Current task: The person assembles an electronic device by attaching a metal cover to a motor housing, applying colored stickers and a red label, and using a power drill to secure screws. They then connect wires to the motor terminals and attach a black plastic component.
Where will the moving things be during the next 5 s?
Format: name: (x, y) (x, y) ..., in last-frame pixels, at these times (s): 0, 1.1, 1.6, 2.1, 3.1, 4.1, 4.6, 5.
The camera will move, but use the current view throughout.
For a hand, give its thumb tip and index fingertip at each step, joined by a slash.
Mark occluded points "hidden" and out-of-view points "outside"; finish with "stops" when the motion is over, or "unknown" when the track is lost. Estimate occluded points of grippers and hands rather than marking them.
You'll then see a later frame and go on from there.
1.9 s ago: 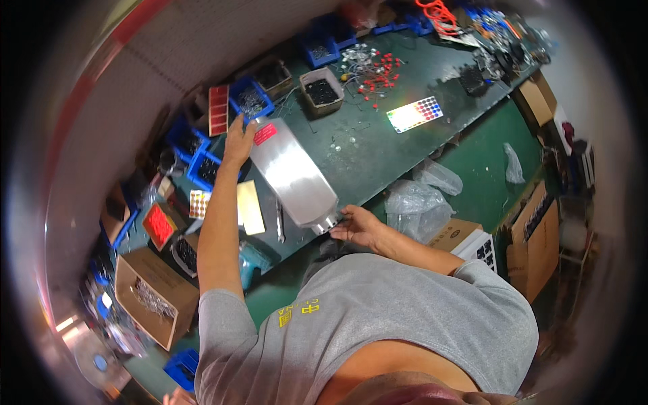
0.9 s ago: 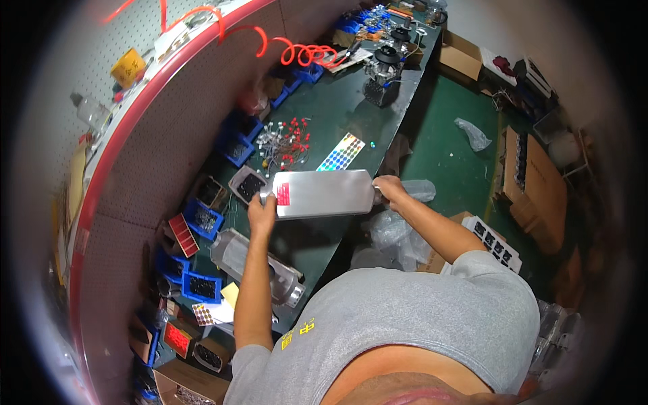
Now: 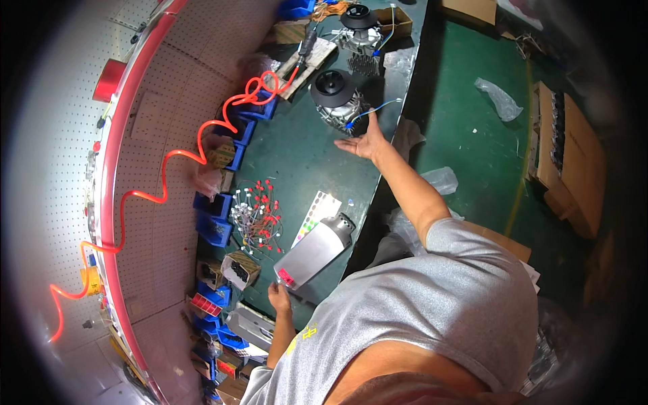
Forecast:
silver metal cover with red label: (313, 252) (301, 268) stops
finned motor assembly with black fan: (339, 101) (296, 237) (263, 345) (253, 352) (256, 346) (264, 335) stops
left hand: (281, 282)/(275, 281) (275, 296)/(270, 287) (273, 352)/(263, 346) (264, 360)/(264, 358) (278, 354)/(277, 351) (285, 346)/(289, 342) stops
right hand: (373, 109)/(349, 129) (306, 215)/(311, 196) (265, 332)/(262, 299) (252, 344)/(239, 315) (258, 337)/(241, 314) (291, 327)/(298, 321) (289, 329)/(298, 321) (295, 327)/(301, 323)

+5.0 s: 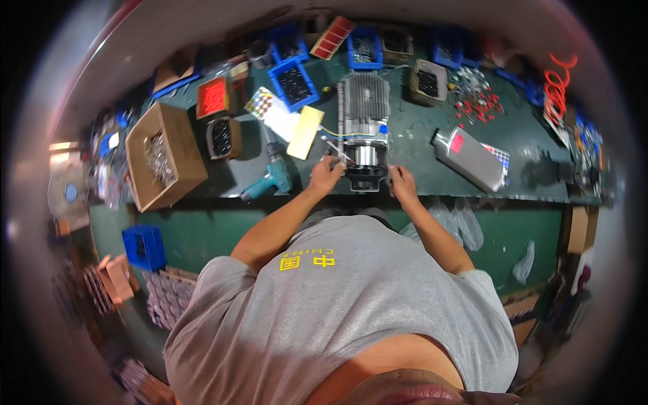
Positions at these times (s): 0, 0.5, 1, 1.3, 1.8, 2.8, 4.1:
thin sensor wire with red connector: hidden hidden hidden hidden hidden (467, 98) (368, 127)
left hand: (344, 164)/(338, 162) (300, 189)/(300, 191) (303, 201)/(302, 202) (306, 203)/(305, 203) (301, 186)/(301, 186) (318, 214)/(315, 214) (375, 139)/(374, 135)
right hand: (392, 168)/(390, 172) (403, 177)/(405, 176) (407, 129)/(413, 129) (408, 125)/(410, 126) (475, 132)/(474, 130) (472, 93)/(471, 95) (391, 116)/(390, 126)

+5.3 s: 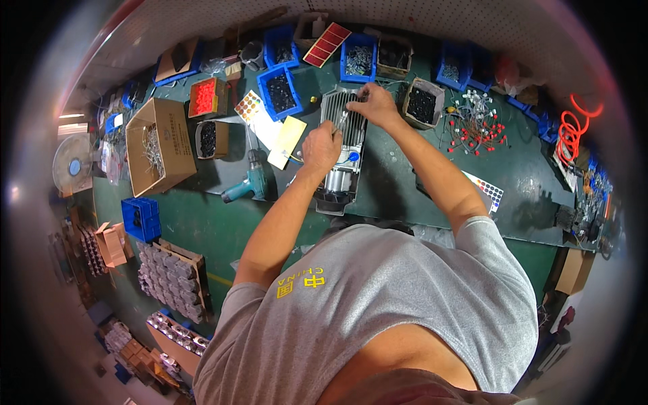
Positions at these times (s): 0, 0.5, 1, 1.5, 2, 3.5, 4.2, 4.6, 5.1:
thin sensor wire with red connector: (340, 119) (341, 121) (343, 120) (343, 119) (342, 119) (342, 120) (341, 124) (334, 136) hidden
left hand: (339, 133)/(332, 134) (341, 135)/(344, 121) (346, 135)/(345, 121) (346, 135)/(344, 121) (345, 136)/(343, 122) (347, 135)/(344, 121) (347, 136)/(346, 119) (345, 141)/(338, 127) (347, 146)/(341, 141)
right hand: (350, 107)/(363, 98) (347, 111)/(358, 96) (362, 86)/(361, 91) (375, 93)/(377, 96) (378, 65)/(373, 61) (349, 89)/(348, 83) (350, 114)/(344, 108) stops

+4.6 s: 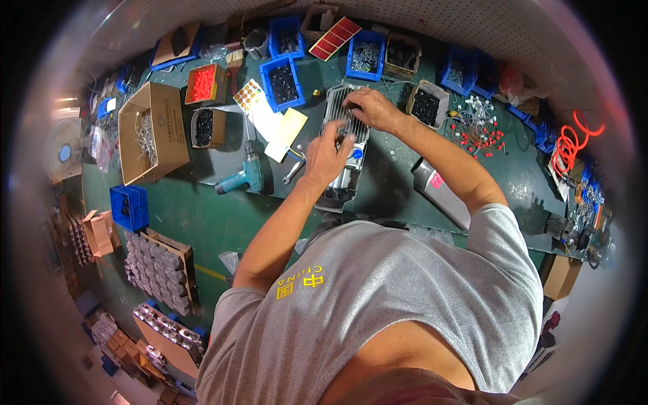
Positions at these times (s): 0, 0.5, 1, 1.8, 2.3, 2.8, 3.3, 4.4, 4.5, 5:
small steel wrench: (294, 171) (294, 171) (294, 171) (294, 171) (294, 171) (294, 171) (294, 171) (311, 158) (311, 157) (276, 192)
thin sensor wire with red connector: (339, 132) hidden hidden (317, 154) (310, 170) (304, 174) (307, 181) (316, 161) stops
left hand: (350, 137)/(343, 123) (351, 143)/(345, 137) (352, 145)/(344, 139) (349, 148)/(343, 141) (340, 164)/(339, 158) (345, 169)/(341, 165) (350, 173)/(346, 164) (306, 165)/(302, 161) (305, 165)/(301, 160) (279, 200)/(278, 184)
right hand: (356, 111)/(349, 104) (356, 111)/(349, 104) (355, 111)/(349, 104) (354, 138)/(350, 128) (352, 145)/(359, 123) (350, 144)/(376, 120) (354, 144)/(378, 118) (357, 142)/(383, 117) (357, 142)/(383, 116) (352, 144)/(380, 119)

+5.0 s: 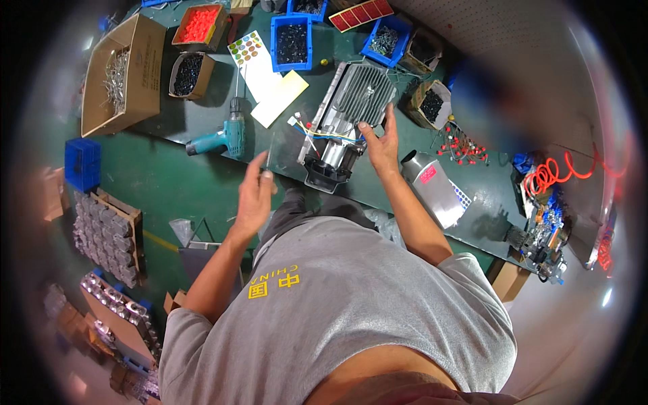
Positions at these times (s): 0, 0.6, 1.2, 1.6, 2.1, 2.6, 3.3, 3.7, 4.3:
small steel wrench: (267, 162) (340, 145) (339, 146) (337, 148) (338, 149) stops
left hand: (271, 172)/(270, 153) (339, 166)/(342, 149) (338, 164)/(341, 146) (337, 167)/(341, 152) (338, 171)/(341, 156) (332, 174)/(334, 158) (340, 168)/(343, 152) (334, 169)/(338, 156) (334, 169)/(339, 156)
right hand: (361, 124)/(391, 105) (357, 127)/(385, 108) (357, 127)/(384, 109) (357, 127)/(385, 109) (356, 127)/(385, 109) (357, 127)/(385, 109) (357, 127)/(386, 108) (355, 130)/(359, 120) (357, 130)/(358, 122)

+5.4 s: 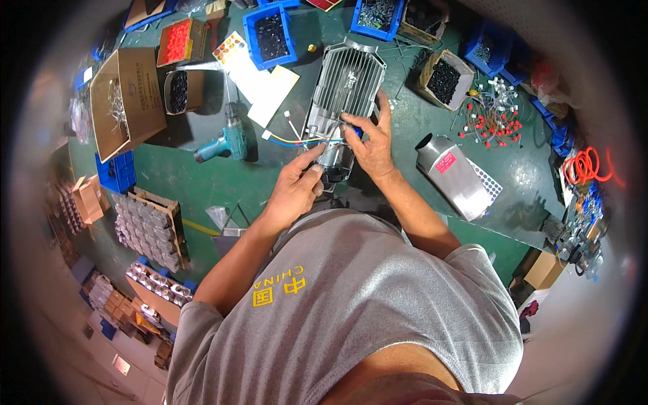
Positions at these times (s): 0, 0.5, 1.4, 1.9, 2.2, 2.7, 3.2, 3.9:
small steel wrench: (326, 145) (325, 143) (325, 142) (327, 140) (328, 140) (329, 138) (328, 136) (339, 143)
left hand: (319, 168)/(325, 148) (321, 164)/(325, 143) (322, 163)/(326, 143) (320, 168)/(322, 145) (322, 167)/(324, 144) (323, 163)/(325, 140) (321, 159)/(329, 139) (339, 162)/(339, 153)
right hand: (347, 129)/(347, 118) (348, 129)/(346, 118) (345, 129)/(344, 118) (343, 129)/(372, 97) (346, 125)/(376, 95) (347, 125)/(377, 95) (350, 124)/(376, 94) (361, 120)/(376, 93)

